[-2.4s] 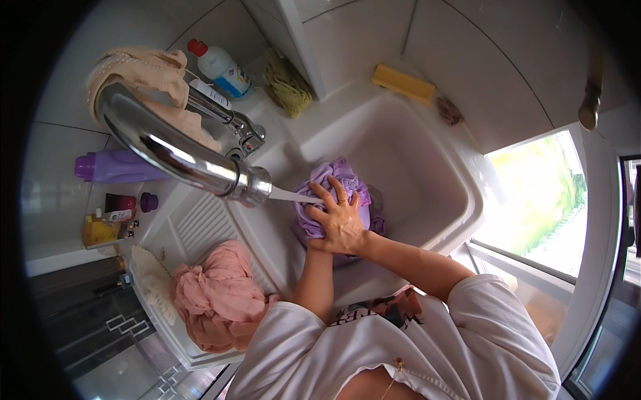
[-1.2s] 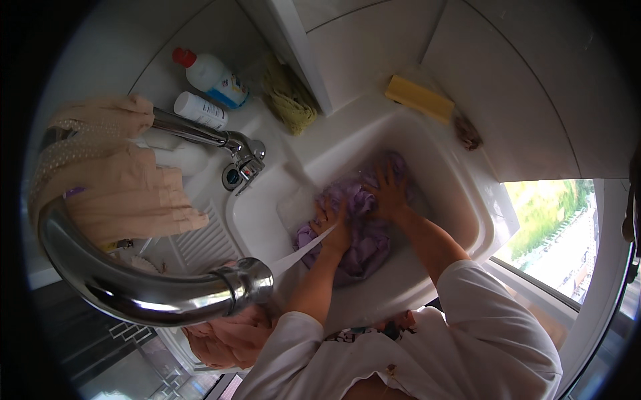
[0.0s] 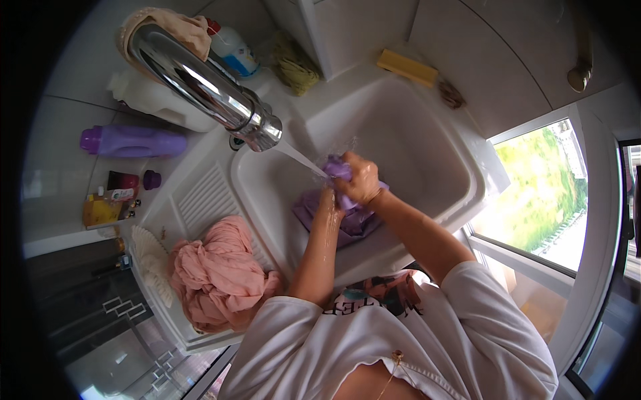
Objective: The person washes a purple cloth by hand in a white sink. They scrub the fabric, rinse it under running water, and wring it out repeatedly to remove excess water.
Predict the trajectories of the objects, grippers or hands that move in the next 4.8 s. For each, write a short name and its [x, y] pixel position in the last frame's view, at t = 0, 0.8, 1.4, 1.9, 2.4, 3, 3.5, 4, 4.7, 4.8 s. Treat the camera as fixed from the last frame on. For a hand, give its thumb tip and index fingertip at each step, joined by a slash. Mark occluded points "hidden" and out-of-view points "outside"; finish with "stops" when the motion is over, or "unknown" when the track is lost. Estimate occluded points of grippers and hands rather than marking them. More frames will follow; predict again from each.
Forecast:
purple cloth: [343, 203] [353, 192] [344, 189] [347, 200] [349, 191] [350, 196] [346, 190] [352, 195] stops
left hand: [332, 165]/[345, 164] [342, 196]/[340, 170] [311, 166]/[335, 159] [336, 165]/[349, 164] [346, 189]/[335, 163] [343, 174]/[330, 164] [313, 171]/[341, 167] [336, 166]/[324, 164] [343, 190]/[336, 171] [338, 185]/[331, 170]
right hand: [337, 180]/[342, 161] [359, 182]/[363, 149] [320, 204]/[315, 178] [336, 168]/[344, 154] [371, 182]/[368, 149] [358, 165]/[362, 144] [317, 213]/[312, 190] [355, 154]/[360, 135] [366, 182]/[361, 155] [359, 173]/[360, 148]

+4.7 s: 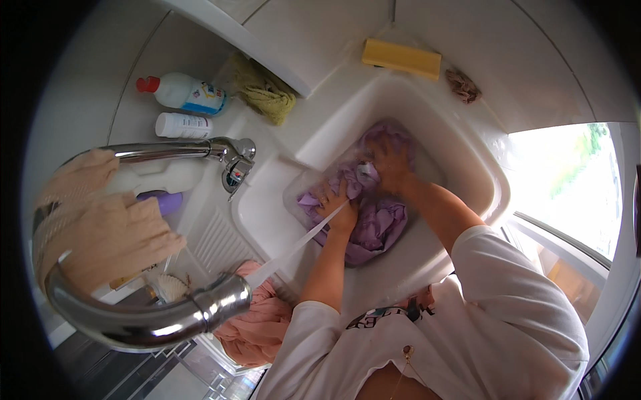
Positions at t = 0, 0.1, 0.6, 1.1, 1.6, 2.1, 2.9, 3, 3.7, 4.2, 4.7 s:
purple cloth: [365, 198] [362, 203] [358, 203] [364, 211] [364, 199] [361, 211] [361, 208] [361, 207] [364, 199] [362, 206] [360, 205]
left hand: [354, 197]/[342, 179] [348, 193]/[336, 178] [313, 205]/[336, 192] [336, 182]/[332, 177] [356, 202]/[342, 179] [332, 188]/[327, 173] [342, 207]/[353, 189] [342, 205]/[354, 187] [360, 200]/[341, 177] [344, 193]/[330, 177] [331, 207]/[351, 195]
right hand: [377, 186]/[365, 156] [367, 178]/[363, 150] [326, 242]/[316, 220] [346, 179]/[351, 156] [368, 193]/[359, 157] [355, 183]/[353, 163] [339, 252]/[322, 227] [338, 249]/[326, 227] [372, 190]/[365, 152] [369, 177]/[364, 152] [336, 248]/[327, 227]

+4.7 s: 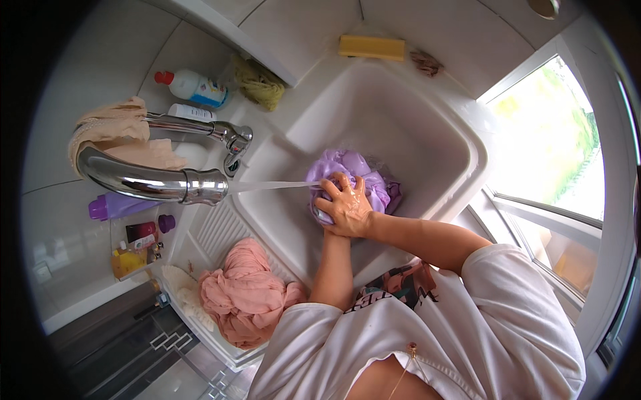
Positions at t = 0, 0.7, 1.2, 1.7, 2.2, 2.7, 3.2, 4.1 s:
purple cloth: [351, 182] [358, 178] [356, 184] [353, 184] [361, 188] [361, 186] [359, 202] [366, 185]
left hand: [324, 186]/[343, 175] [349, 181]/[323, 165] [344, 193]/[335, 170] [338, 190]/[329, 186] [362, 200]/[338, 177] [320, 202]/[312, 195] [333, 188]/[327, 186] [296, 217]/[295, 203]
right hand: [329, 222]/[320, 201] [370, 168]/[355, 136] [370, 177]/[364, 155] [360, 198]/[350, 173] [387, 173]/[387, 155] [403, 138]/[403, 129] [361, 188]/[351, 168] [422, 81]/[407, 71]

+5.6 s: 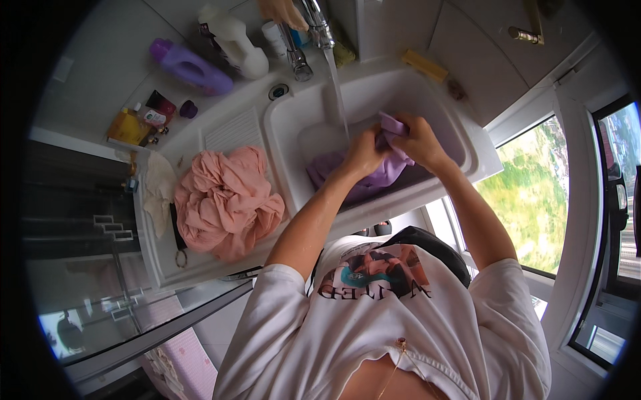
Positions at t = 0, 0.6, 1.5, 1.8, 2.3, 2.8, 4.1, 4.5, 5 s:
purple cloth: [373, 165] [405, 94] [360, 161] [362, 164] [382, 126] [365, 159] [383, 121] [372, 155] [374, 145]
right hand: [392, 141]/[389, 122] [385, 123]/[401, 104] [381, 164]/[362, 144] [380, 162]/[366, 151] [438, 67]/[424, 49] [395, 133]/[380, 109] [439, 64]/[401, 44] [420, 137]/[396, 118] [425, 95]/[424, 67]

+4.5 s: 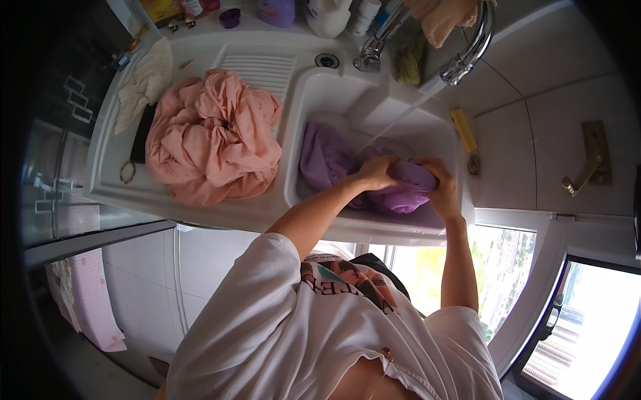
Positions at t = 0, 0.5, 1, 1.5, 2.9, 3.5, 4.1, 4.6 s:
purple cloth: [376, 175] [396, 174] [352, 170] [354, 173] [349, 173] [362, 170] [411, 171] [384, 164]
left hand: [400, 183]/[399, 160] [468, 167]/[468, 138] [325, 205]/[320, 181] [324, 205]/[317, 184] [322, 208]/[316, 190] [345, 202]/[339, 176] [423, 208]/[417, 140] [388, 162]/[376, 148]
right hand: [427, 187]/[421, 161] [466, 166]/[480, 145] [374, 182]/[370, 156] [372, 172]/[371, 157] [379, 188]/[381, 161] [418, 174]/[410, 158] [491, 180]/[500, 150] [458, 168]/[467, 152]

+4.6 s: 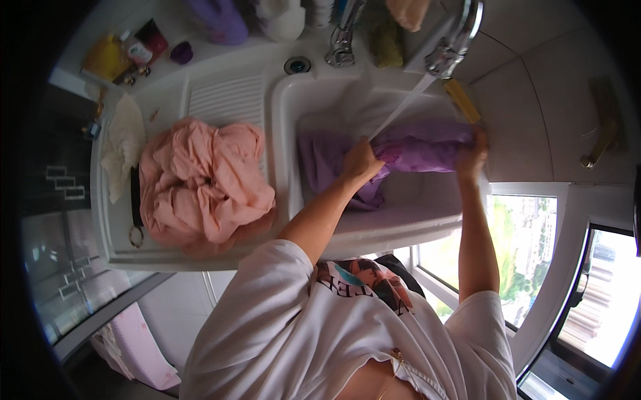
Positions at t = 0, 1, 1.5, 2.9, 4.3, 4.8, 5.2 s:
purple cloth: [386, 158] [348, 164] [373, 163] [356, 170] [370, 163] [354, 174] [359, 171]
left hand: [389, 155]/[373, 141] [347, 158]/[344, 146] [354, 145]/[371, 144] [353, 160]/[351, 148] [368, 168]/[359, 140] [356, 169]/[360, 147] [356, 176]/[354, 153]
right hand: [463, 144]/[469, 125] [382, 159]/[385, 144] [343, 185]/[353, 165] [375, 162]/[379, 152] [377, 177]/[390, 140] [362, 172]/[371, 149] [383, 165]/[397, 148]

